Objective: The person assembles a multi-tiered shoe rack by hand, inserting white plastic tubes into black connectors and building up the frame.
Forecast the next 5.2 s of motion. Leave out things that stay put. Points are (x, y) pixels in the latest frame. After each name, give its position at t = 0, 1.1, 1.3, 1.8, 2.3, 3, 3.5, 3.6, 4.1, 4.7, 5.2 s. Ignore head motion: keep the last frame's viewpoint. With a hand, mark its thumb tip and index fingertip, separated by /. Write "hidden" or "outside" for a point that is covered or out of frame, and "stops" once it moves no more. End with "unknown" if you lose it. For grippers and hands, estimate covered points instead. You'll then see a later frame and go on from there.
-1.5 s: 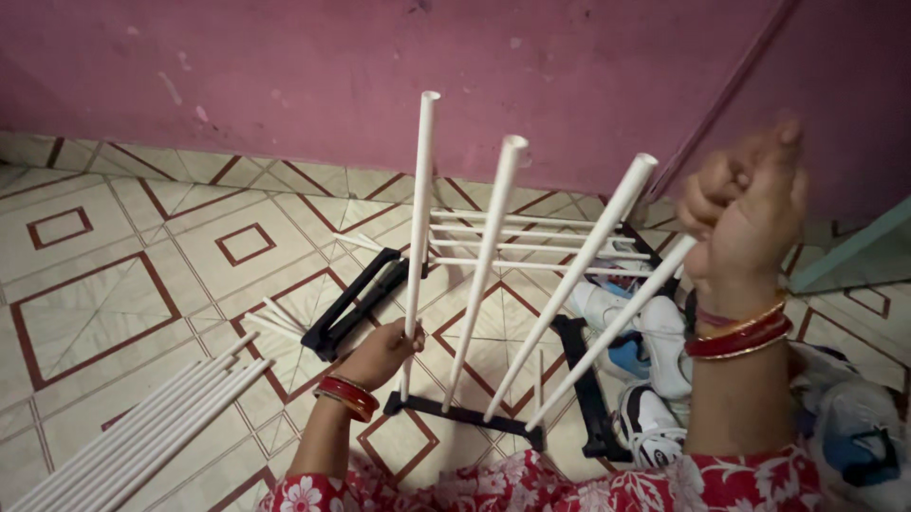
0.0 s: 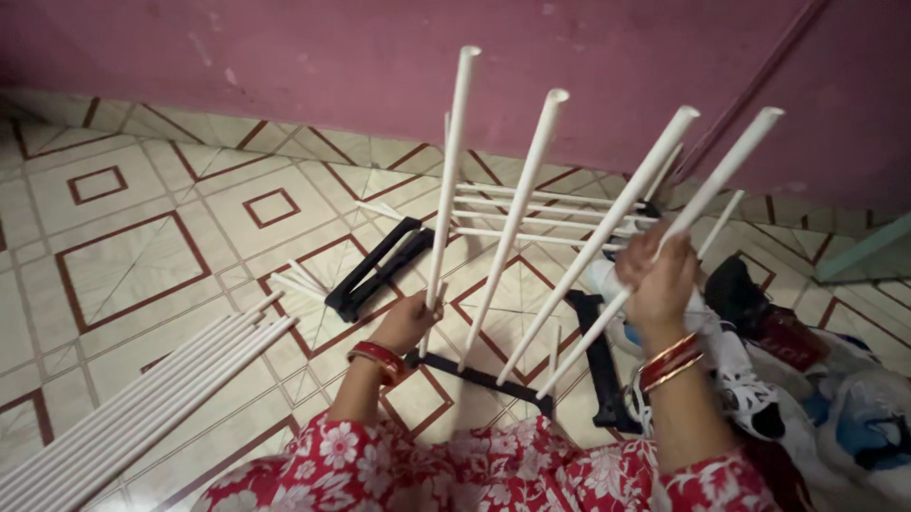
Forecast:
rack section of four white tubes on a black connector: (527, 270) (522, 266) (530, 268) (538, 269) (519, 259) (546, 267) (545, 266) (548, 265) (547, 274) stops
left hand: (437, 313)/(435, 313) (424, 347)/(419, 348) (423, 349)/(420, 349) (423, 362)/(420, 360) (428, 359)/(423, 359) (431, 355)/(427, 355) (429, 353)/(425, 352) (432, 356)/(428, 354) (475, 227)/(479, 231) (501, 177)/(503, 179) (476, 155)/(482, 190)
right hand: (688, 224)/(652, 247) (571, 316)/(564, 345) (604, 290)/(605, 288) (668, 253)/(641, 275) (660, 190)/(638, 223) (718, 135)/(684, 148) (809, 68)/(748, 119) (808, 73)/(749, 123) (791, 81)/(743, 118) (828, 101)/(782, 122) (844, 120)/(780, 179)

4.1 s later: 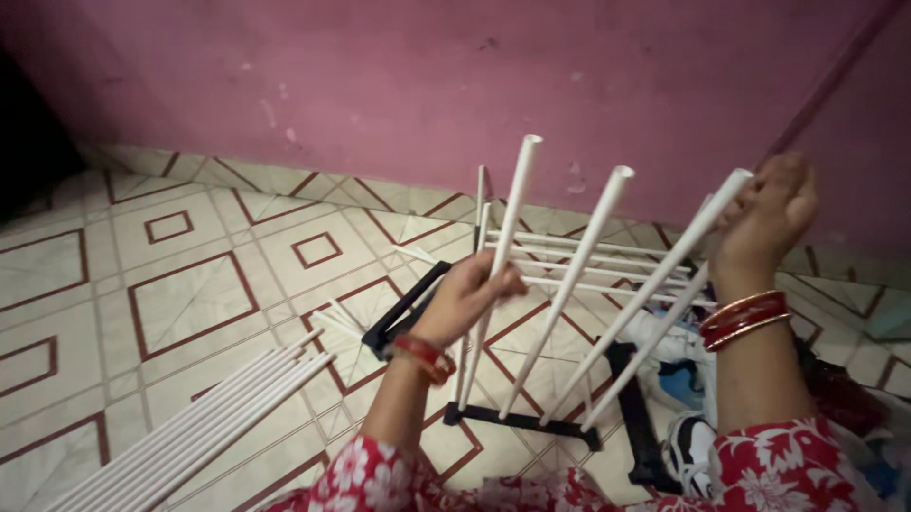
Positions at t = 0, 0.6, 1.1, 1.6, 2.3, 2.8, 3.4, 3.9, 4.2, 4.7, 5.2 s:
rack section of four white tubes on a black connector: (576, 324) (572, 328) (575, 322) (571, 322) (572, 318) (573, 321) (573, 314) (566, 329) (566, 327) (558, 322) (567, 328)
left hand: (508, 277)/(511, 281) (534, 232)/(536, 234) (512, 212)/(515, 243) (518, 219)/(522, 244) (521, 215)/(523, 244) (513, 214)/(511, 253) (514, 216)/(515, 249) (511, 210)/(513, 241) (518, 210)/(521, 242) (518, 211)/(519, 239) (521, 217)/(524, 244)
right hand: (805, 153)/(763, 184) (844, 170)/(802, 188) (859, 189)/(803, 241) (818, 180)/(767, 213) (734, 267)/(692, 278) (807, 195)/(740, 226) (830, 160)/(767, 201) (733, 240)/(801, 209) (669, 226)/(640, 235) (646, 210)/(629, 211) (702, 188)/(659, 217)

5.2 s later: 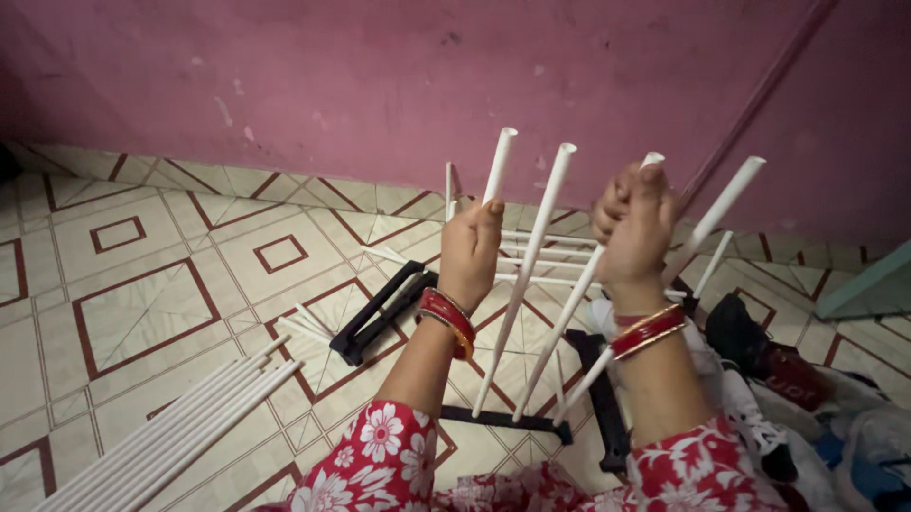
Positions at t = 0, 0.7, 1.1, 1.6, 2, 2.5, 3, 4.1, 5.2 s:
rack section of four white tubes on a black connector: (542, 310) (545, 318) (551, 319) (551, 314) (545, 318) (553, 319) (522, 321) (551, 324) (556, 325)
black connector bar with two short white pegs: (376, 303) (376, 303) (376, 303) (376, 303) (376, 303) (376, 303) (380, 305) (368, 224) (464, 109)
left hand: (494, 205)/(498, 233) (492, 202)/(496, 232) (484, 200)/(491, 226) (493, 159)/(500, 200) (505, 175)/(511, 184) (457, 348)/(452, 331) (352, 358)/(337, 348) (331, 288)/(324, 271) (333, 240)/(354, 210)
right hand: (659, 169)/(623, 200) (562, 205)/(564, 168) (571, 198)/(559, 205) (566, 201)/(552, 212) (574, 201)/(564, 209) (574, 206)/(563, 213) (593, 198)/(579, 213) (586, 196)/(571, 208) (686, 332)/(707, 310)

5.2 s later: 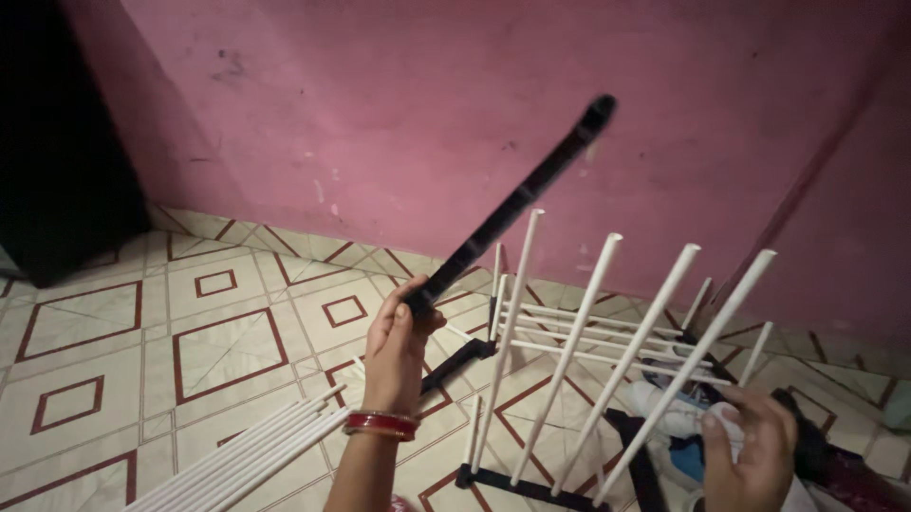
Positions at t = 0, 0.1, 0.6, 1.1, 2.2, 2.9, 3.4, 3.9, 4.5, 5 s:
black connector bar with two short white pegs: (512, 206) (548, 213) (699, 225) (694, 239) (692, 246) (689, 249) (674, 250) (671, 251) (670, 252) (677, 253)
left hand: (403, 301)/(420, 279) (413, 298)/(431, 275) (529, 198)/(550, 200) (535, 190)/(552, 197) (524, 213)/(543, 208) (518, 217)/(536, 213) (525, 218)/(542, 215) (527, 221)/(542, 216) stops
right hand: (712, 412)/(732, 393) (744, 389)/(766, 369) (804, 236)/(792, 205) (778, 264)/(768, 245) (750, 269)/(766, 251) (749, 267)/(768, 244) (661, 262)/(728, 232) (653, 266)/(727, 236) (659, 266)/(726, 232) (625, 270)/(647, 217)

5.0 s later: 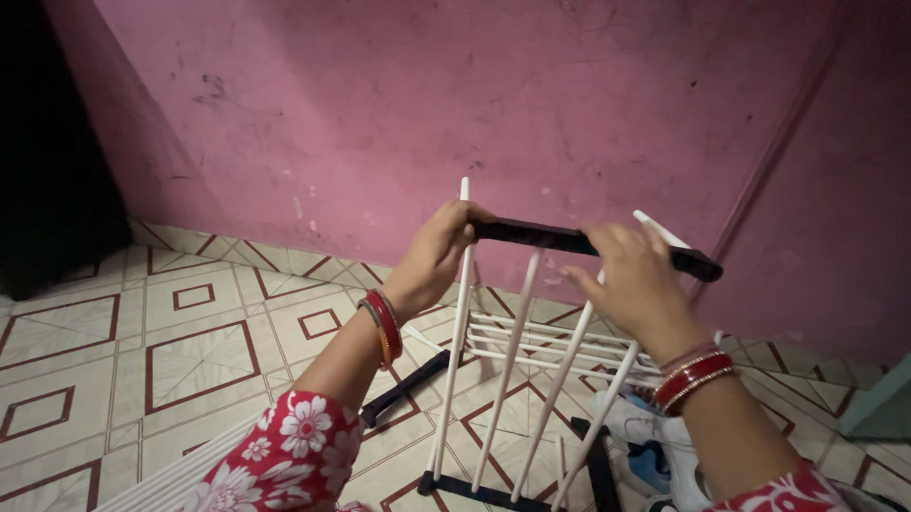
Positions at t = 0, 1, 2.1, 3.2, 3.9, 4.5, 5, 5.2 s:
left hand: (471, 227)/(487, 218) (478, 239)/(480, 211) (476, 239)/(480, 213) (477, 239)/(479, 214) (476, 248)/(478, 222) (488, 255)/(470, 207) (472, 251)/(465, 225) (481, 258)/(485, 253)
right hand: (565, 269)/(585, 221) (531, 254)/(580, 244) (531, 254)/(577, 247) (550, 266)/(579, 249) (533, 263)/(575, 249) (515, 259)/(543, 226) (497, 252)/(498, 222) (485, 249)/(476, 220)

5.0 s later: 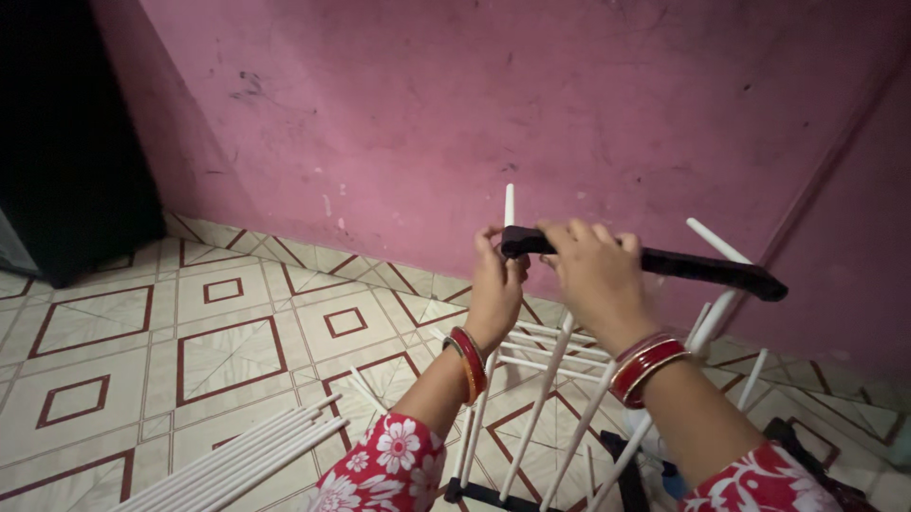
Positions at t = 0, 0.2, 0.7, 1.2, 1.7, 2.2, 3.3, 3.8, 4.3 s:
left hand: (513, 259)/(507, 232) (522, 266)/(527, 261) (529, 249)/(531, 240) (531, 245)/(537, 239) (535, 255)/(535, 250) (530, 276)/(530, 260) (549, 229)/(542, 204) (548, 230)/(537, 210) (555, 229)/(542, 211)
right hand: (543, 262)/(544, 231) (531, 259)/(522, 229) (539, 245)/(538, 232) (545, 246)/(531, 224) (538, 255)/(533, 234) (543, 259)/(537, 230) (617, 186)/(612, 153) (572, 214)/(579, 192) (590, 149)/(616, 121)

